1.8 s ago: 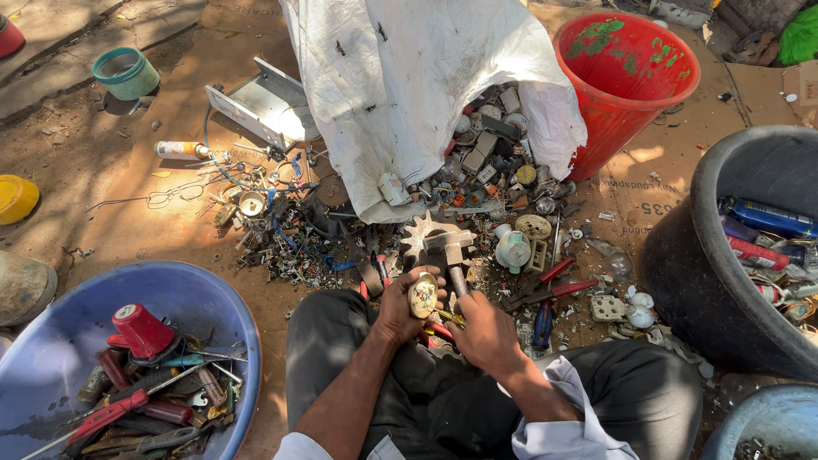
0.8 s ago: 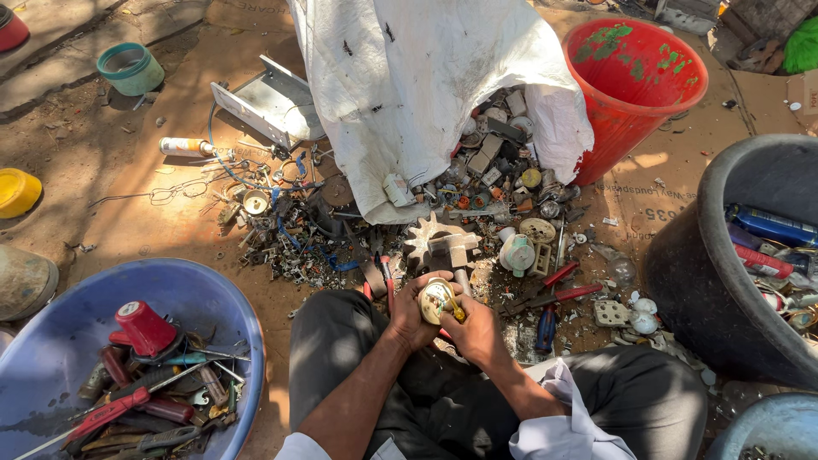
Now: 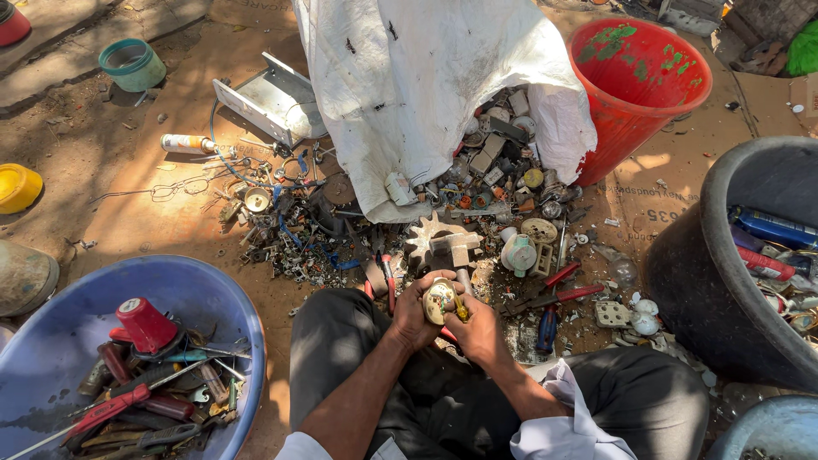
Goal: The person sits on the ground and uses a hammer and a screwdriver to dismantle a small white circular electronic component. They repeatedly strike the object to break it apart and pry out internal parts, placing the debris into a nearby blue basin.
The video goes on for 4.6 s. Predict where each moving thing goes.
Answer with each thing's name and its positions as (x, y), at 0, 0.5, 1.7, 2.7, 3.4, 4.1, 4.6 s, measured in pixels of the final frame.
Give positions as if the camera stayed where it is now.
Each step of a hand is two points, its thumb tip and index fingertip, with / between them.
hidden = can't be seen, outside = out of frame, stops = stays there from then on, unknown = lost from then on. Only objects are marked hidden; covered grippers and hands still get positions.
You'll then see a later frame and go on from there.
small yellow-handled screwdriver: (460, 308) (458, 311) (454, 311) (456, 311) (454, 314) (456, 314) (478, 300)
right hand: (444, 314)/(447, 306) (444, 314)/(448, 309) (443, 314)/(447, 313) (443, 315)/(447, 308) (443, 317)/(448, 309) (445, 317)/(448, 311) (464, 303)/(465, 295)

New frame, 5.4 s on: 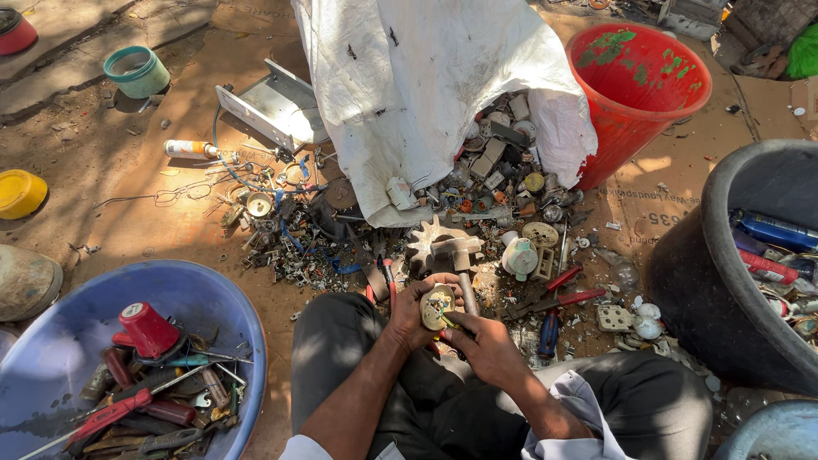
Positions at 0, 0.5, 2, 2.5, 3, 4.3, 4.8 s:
small yellow-handled screwdriver: (449, 322) (444, 333) (463, 318) (460, 316) (459, 313) (463, 310) (453, 316)
left hand: (431, 280)/(455, 279) (441, 290)/(460, 293) (417, 267)/(459, 289) (417, 267)/(459, 289) (415, 265)/(457, 285) (417, 264)/(459, 286) (420, 269)/(464, 290)
right hand: (446, 332)/(445, 315) (456, 334)/(455, 323) (458, 326)/(471, 312) (463, 320)/(468, 308) (465, 317)/(468, 306) (464, 318)/(470, 297) (451, 321)/(445, 300)

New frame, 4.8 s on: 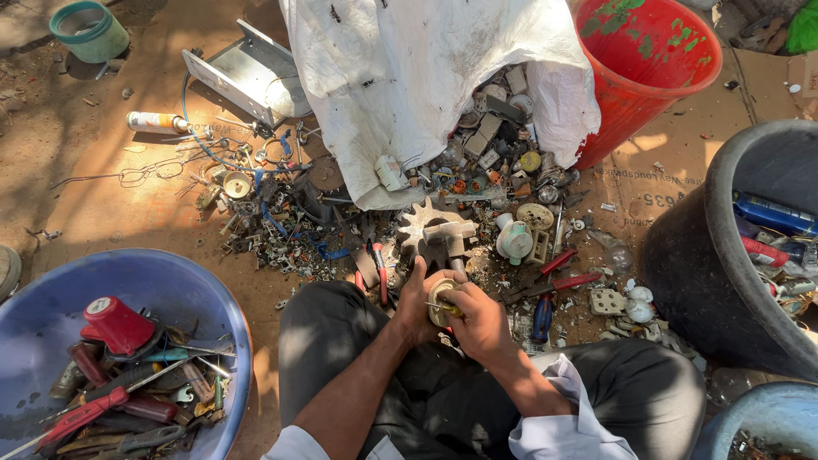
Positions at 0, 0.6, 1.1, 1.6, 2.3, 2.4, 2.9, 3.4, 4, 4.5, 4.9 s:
round cream electrical fitting: (442, 303) (443, 318) (441, 317) (441, 321) (441, 319) (442, 320) (443, 309) (443, 313) (448, 321) (442, 306) (433, 288)
small yellow-handled screwdriver: (450, 308) (445, 319) (451, 320) (446, 316) (447, 305) (448, 306) (458, 305) (449, 305) (466, 291) (492, 280) (501, 282)
left hand: (413, 257)/(459, 278) (435, 265)/(473, 291) (436, 265)/(473, 291) (437, 264)/(472, 291) (438, 265)/(472, 293) (443, 267)/(471, 292) (444, 269)/(464, 286) (447, 274)/(465, 289) (459, 292)/(474, 304) (442, 274)/(465, 285) (418, 255)/(444, 261)
right hand: (448, 313)/(442, 292) (444, 321)/(442, 301) (447, 322)/(444, 300) (447, 321)/(442, 300) (443, 313)/(443, 297) (446, 314)/(444, 297) (451, 306)/(454, 288) (449, 313)/(449, 297) (459, 310)/(458, 312) (480, 292)/(480, 301) (485, 289)/(480, 283)

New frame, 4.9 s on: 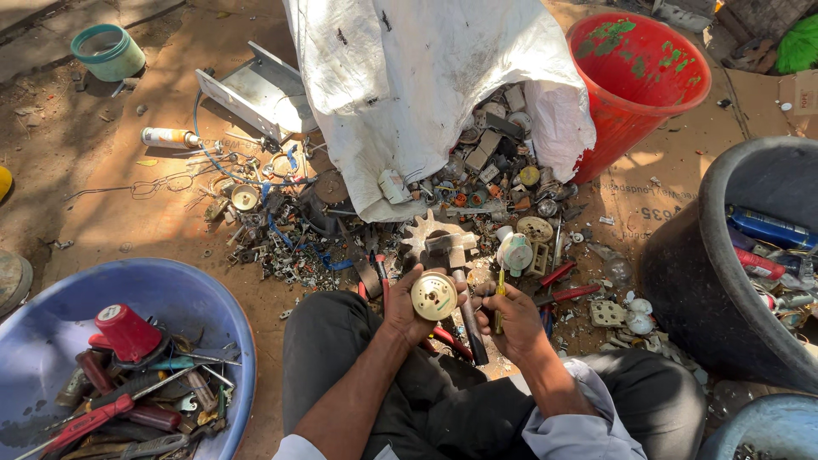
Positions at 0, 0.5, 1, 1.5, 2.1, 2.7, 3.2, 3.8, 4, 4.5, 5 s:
round cream electrical fitting: (433, 296) (437, 305) (442, 316) (446, 316) (438, 292) (434, 290) (497, 266) (483, 293) stops
small yellow-handled screwdriver: (500, 291) (434, 328) (448, 325) (445, 324) (489, 298) (485, 293) (525, 281) (478, 303) (462, 301) (552, 244) (555, 173)
small metal terminal pieces: hidden hidden hidden hidden hidden hidden (426, 291) (442, 299) (444, 300) hidden hidden
left hand: (419, 264)/(443, 271) (432, 276)/(449, 282) (445, 285)/(461, 300) (448, 290)/(461, 301) (419, 261)/(453, 271) (416, 263)/(445, 273) (422, 275)/(443, 265) (442, 287)/(447, 268) (445, 291)/(452, 270) (422, 263)/(425, 262) (433, 248)/(445, 250)
right hand: (484, 298)/(479, 292) (449, 327)/(444, 315) (443, 333)/(454, 330) (443, 335)/(454, 331) (466, 306)/(469, 316) (467, 302)/(463, 300) (506, 280)/(506, 288) (462, 303)/(469, 297) (451, 305)/(455, 298) (548, 224)/(536, 224) (531, 179)/(529, 185)

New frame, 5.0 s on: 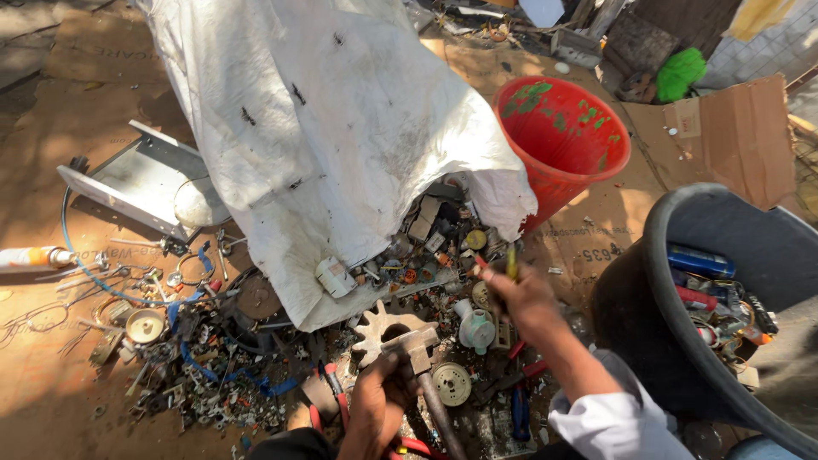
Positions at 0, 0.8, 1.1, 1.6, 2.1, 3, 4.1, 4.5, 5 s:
round cream electrical fitting: (450, 383) (450, 383) (450, 383) (450, 383) (450, 383) (450, 383) (537, 427) hidden hidden
small yellow-handled screwdriver: (511, 266) (430, 393) (527, 321) (575, 123) (532, 288) outside (603, 450) (577, 444) (543, 437)
green and white bulb holder: (474, 328) (474, 328) (474, 328) (474, 328) (474, 328) (474, 328) (474, 328) (477, 324) (473, 403)
left hand: (388, 356)/(402, 356) (419, 384)/(426, 377) (377, 365)/(397, 355) (350, 347)/(393, 345) (354, 341)/(395, 340) (333, 373)/(343, 368) (480, 427)/(468, 400) (504, 341)/(468, 320) (447, 398)/(488, 392)
right hand: (487, 276)/(485, 280) (435, 393)/(441, 388) (505, 320)/(506, 328) (565, 129)/(568, 129) (507, 289)/(500, 287) outside outside/(579, 438) outside (525, 442)/(519, 419)

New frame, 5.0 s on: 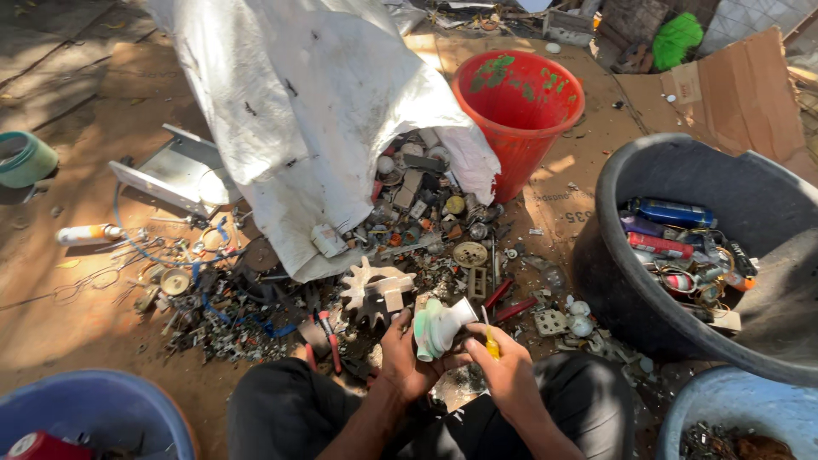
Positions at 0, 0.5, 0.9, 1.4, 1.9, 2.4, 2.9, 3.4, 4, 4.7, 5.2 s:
small yellow-handled screwdriver: (491, 344) (468, 350) (434, 374) (459, 277) (494, 263) (471, 318) (475, 325) (476, 324) (576, 327) hidden hidden
green and white bulb holder: (441, 327) (430, 355) (421, 353) (368, 316) (362, 315) (332, 306) (340, 332) (307, 370) (448, 276) (492, 251) (492, 251)
round beige perforated socket plate: (470, 254) (470, 254) (470, 254) (470, 254) (467, 255) (438, 307) (441, 318) (443, 318) (533, 300) (360, 307) (368, 307)
left hand: (409, 313)/(448, 311) (406, 333)/(437, 342) (398, 324)/(419, 333) (342, 307)/(357, 304) (330, 300)/(344, 297) (286, 304)/(324, 294) (344, 362)/(309, 325) (263, 385)/(289, 372) (430, 290)/(441, 299) (355, 318)/(353, 311) (354, 317)/(352, 320)
right hand: (473, 346)/(472, 332) (440, 352)/(450, 344) (402, 374)/(427, 351) (467, 293)/(465, 293) (475, 260)/(478, 253) (453, 312)/(463, 305) (455, 323)/(461, 316) (457, 324)/(461, 319) (553, 316)/(562, 310) (449, 338)/(455, 327) (396, 323)/(396, 326)

